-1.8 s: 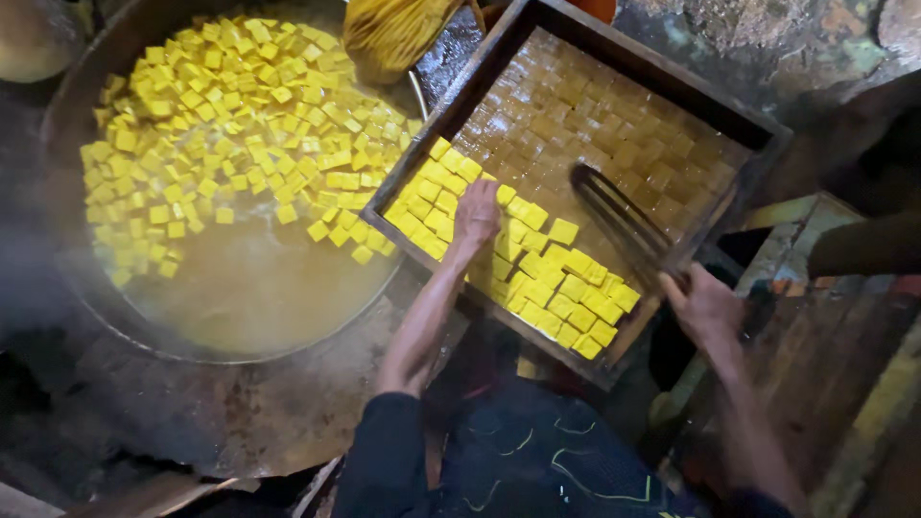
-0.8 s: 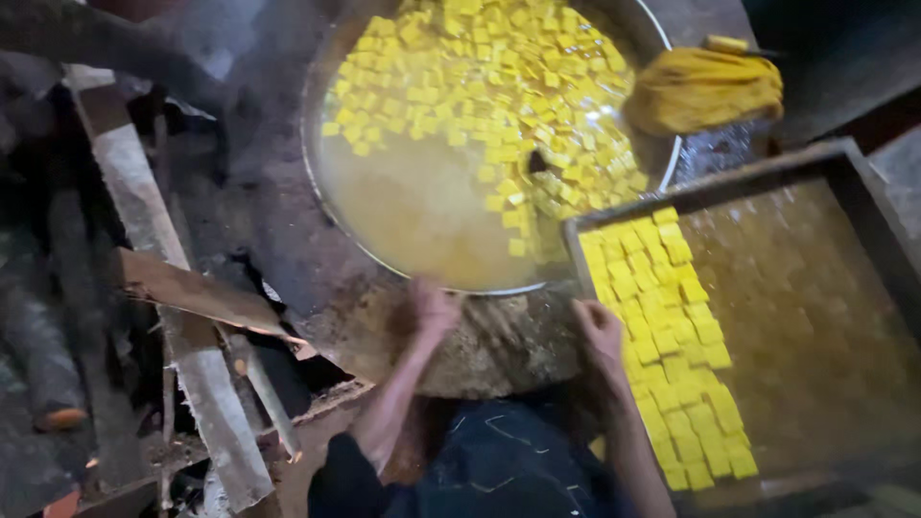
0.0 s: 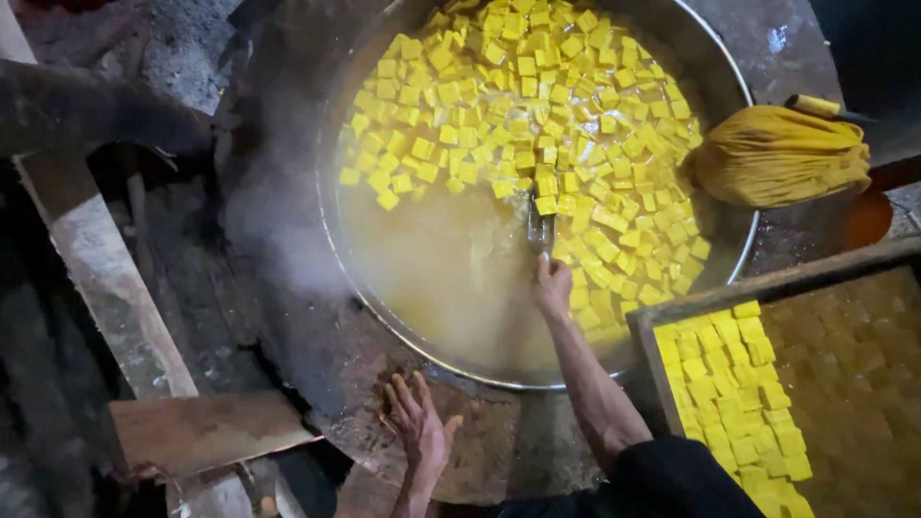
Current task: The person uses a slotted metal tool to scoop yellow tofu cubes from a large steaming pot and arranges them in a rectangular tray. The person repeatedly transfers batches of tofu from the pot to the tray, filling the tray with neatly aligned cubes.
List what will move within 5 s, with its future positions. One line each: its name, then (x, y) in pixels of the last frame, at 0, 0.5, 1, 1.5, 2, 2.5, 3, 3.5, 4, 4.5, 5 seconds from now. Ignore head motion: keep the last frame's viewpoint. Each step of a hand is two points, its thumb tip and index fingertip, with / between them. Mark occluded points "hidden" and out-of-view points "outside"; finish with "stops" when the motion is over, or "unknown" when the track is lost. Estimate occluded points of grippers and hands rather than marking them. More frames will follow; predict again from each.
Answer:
slotted metal spatula: (541, 227) (540, 237) (582, 194) (820, 443) outside outside outside outside (622, 349) (537, 295) (506, 191)
batch of yellow tofu cubes: (545, 187) (536, 207) (584, 156) (831, 415) outside outside (814, 517) (828, 509) hidden hidden hidden
left hand: (462, 420)/(416, 370) (465, 413)/(419, 367) (463, 414)/(417, 365) (468, 401)/(430, 351) (675, 454)/(684, 420) (789, 504)/(825, 489) (800, 502)/(819, 503) outside/(773, 505) (477, 430)/(433, 384) (490, 438)/(448, 386) (493, 443)/(449, 391)
right hand: (543, 254)/(542, 263) (552, 265)/(547, 286) (587, 259)/(586, 256) outside outside outside outside outside (654, 434)/(650, 427) (552, 341)/(554, 360) (505, 232)/(505, 242)

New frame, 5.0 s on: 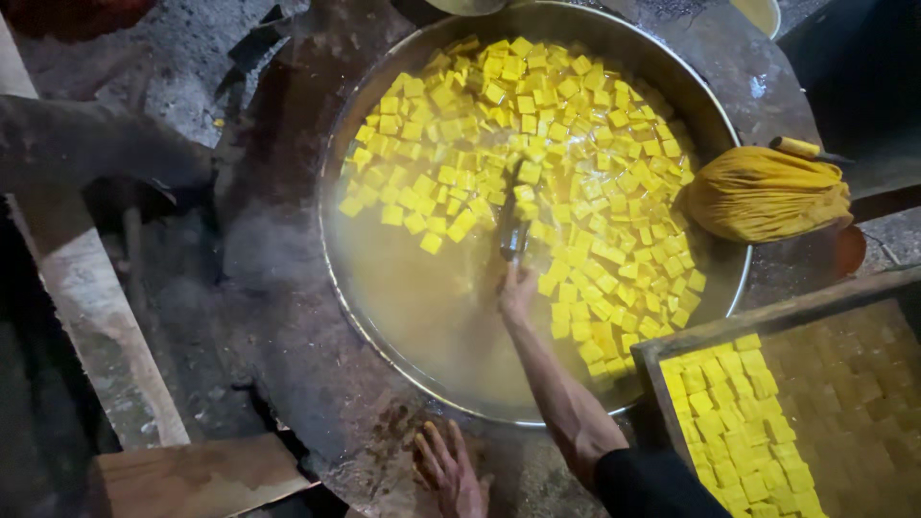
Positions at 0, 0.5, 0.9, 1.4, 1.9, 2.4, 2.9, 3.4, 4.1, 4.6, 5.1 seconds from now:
slotted metal spatula: (514, 216) (532, 273) (485, 223) (708, 331) (852, 443) (882, 483) outside (745, 461) (552, 337) (503, 257) (537, 256)
batch of yellow tofu cubes: (527, 194) (523, 255) (471, 195) (695, 295) (849, 406) (798, 389) hidden hidden (793, 386) stops
batch of yellow tofu cubes: hidden hidden hidden hidden hidden hidden hidden hidden hidden (501, 212) (535, 224)
left hand: (493, 478)/(448, 421) (494, 470)/(451, 411) (488, 467)/(448, 412) (498, 451)/(458, 410) (681, 429)/(668, 387) (812, 424)/(828, 413) (739, 469)/(765, 452) (623, 397)/(628, 362) (472, 437)/(432, 399) stops
right hand: (511, 257)/(510, 267) (560, 315)/(567, 331) (514, 264)/(517, 270) (755, 418)/(747, 415) (876, 517)/(878, 517) outside outside outside (574, 380)/(584, 382) (506, 282)/(502, 301) (550, 310)/(547, 313)

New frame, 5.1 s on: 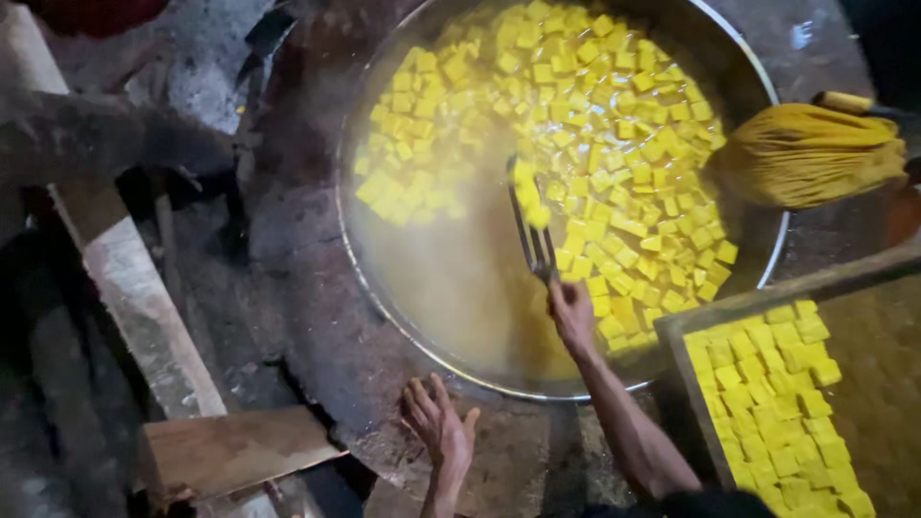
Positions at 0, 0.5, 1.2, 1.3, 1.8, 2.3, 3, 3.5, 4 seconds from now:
slotted metal spatula: (534, 227) (567, 229) (863, 424) (892, 471) outside outside (920, 498) (553, 307) (505, 254)
batch of yellow tofu cubes: (530, 194) (565, 198) (869, 382) (900, 435) (837, 422) (814, 414) (799, 414) hidden hidden
left hand: (474, 410)/(429, 373) (472, 412)/(429, 371) (519, 379)/(495, 348) (571, 378)/(569, 356) (815, 402)/(831, 389) (817, 406)/(843, 402) (731, 454)/(746, 426) (485, 416)/(437, 378) (492, 418)/(442, 379)
right hand: (550, 281)/(548, 284) (566, 267)/(569, 274) (887, 511)/(889, 502) outside outside outside outside (589, 358)/(592, 363) (515, 281)/(517, 294)

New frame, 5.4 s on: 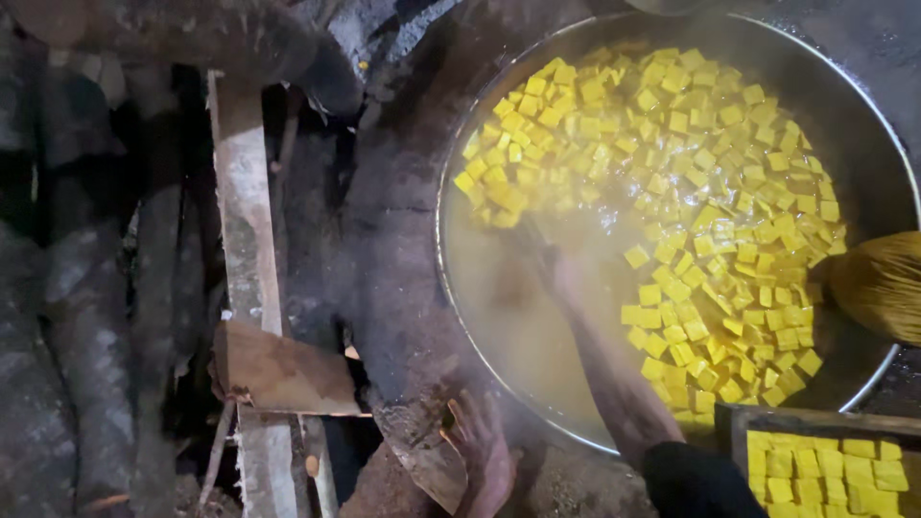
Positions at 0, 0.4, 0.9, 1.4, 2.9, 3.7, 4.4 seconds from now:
slotted metal spatula: (530, 233) (529, 253) (801, 479) outside outside (609, 384) (668, 295)
batch of yellow tofu cubes: (502, 199) (519, 228) (842, 472) outside outside outside outside
left hand: (521, 451)/(484, 393) (521, 450)/(482, 396) (510, 438)/(482, 384) (692, 505)/(701, 463) outside (497, 437)/(467, 385) (498, 443)/(471, 387)
right hand: (537, 256)/(543, 252) (561, 297)/(571, 298) outside outside outside (624, 422)/(638, 432) (643, 343)/(648, 345)

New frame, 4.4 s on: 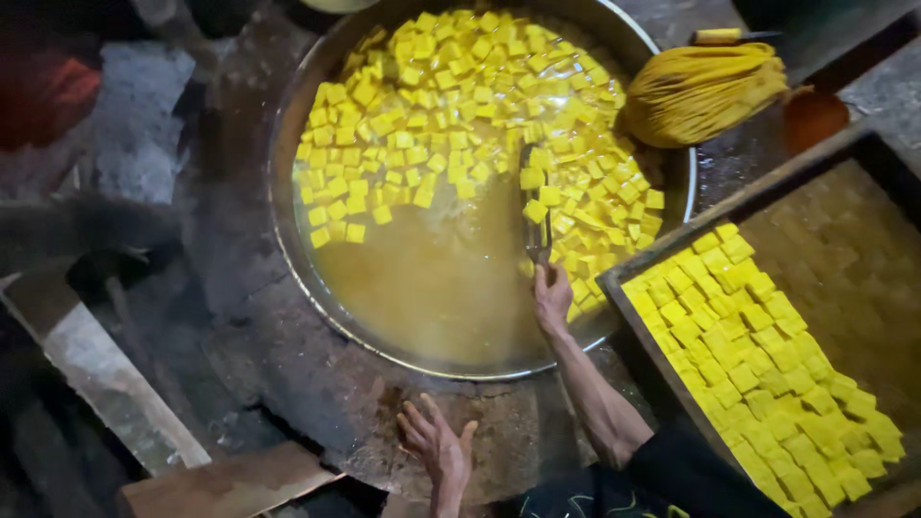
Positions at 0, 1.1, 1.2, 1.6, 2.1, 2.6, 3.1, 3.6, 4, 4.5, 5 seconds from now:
slotted metal spatula: (535, 213) (839, 302) (842, 300) (838, 315) (841, 291) (548, 279) (489, 235) (414, 219) (568, 238) (863, 345) (886, 373)
batch of yellow tofu cubes: (537, 183) (796, 263) (796, 263) (781, 271) (764, 244) (764, 244) (764, 244) (764, 244) (764, 244) (764, 244) hidden
batch of yellow tofu cubes: hidden hidden hidden hidden hidden hidden hidden (395, 207) (545, 216) (835, 308) (781, 311)
left hand: (475, 425)/(423, 395) (695, 295)/(694, 267) (724, 269)/(731, 240) (730, 243)/(762, 226) (457, 396)/(450, 378) (446, 413)/(396, 396) (454, 413)/(403, 394) (463, 418)/(410, 397) (461, 416)/(411, 394) (564, 335)/(546, 305) (761, 295)/(769, 276)
right hand: (540, 265)/(547, 262) (864, 368)/(889, 372) (865, 375)/(889, 377) (866, 387)/(884, 383) (862, 367)/(881, 365) (613, 337)/(619, 333) (507, 248)/(517, 244) (466, 244)/(472, 241) (636, 295)/(642, 285) (913, 410)/outside (912, 446)/outside

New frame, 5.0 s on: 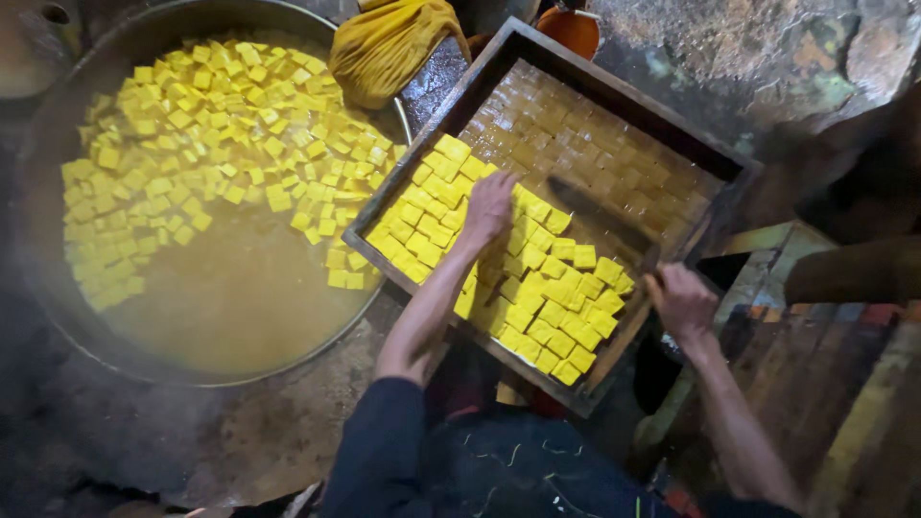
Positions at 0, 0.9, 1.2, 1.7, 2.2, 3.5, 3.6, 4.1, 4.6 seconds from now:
slotted metal spatula: (607, 224) (275, 265) (218, 235) (171, 202) (238, 253) (655, 243) (655, 246) (702, 202) (718, 264)
batch of yellow tofu cubes: hidden hidden hidden (79, 179) (185, 256) (637, 226) (638, 230) (619, 239) (618, 238)
left hand: (509, 200)/(509, 181) (294, 389)/(235, 392) (300, 384)/(241, 386) (299, 383)/(237, 387) (300, 381)/(241, 381) (453, 263)/(436, 237) (480, 259)/(467, 232) (617, 247)/(625, 227) (607, 258)/(614, 227)
right hand: (641, 275)/(654, 267) (315, 285)/(330, 286) (240, 257)/(255, 267) (218, 231)/(231, 230) (271, 259)/(288, 250) (704, 291)/(720, 282) (702, 298)/(717, 288) (729, 277)/(749, 276) (729, 338)/(739, 341)

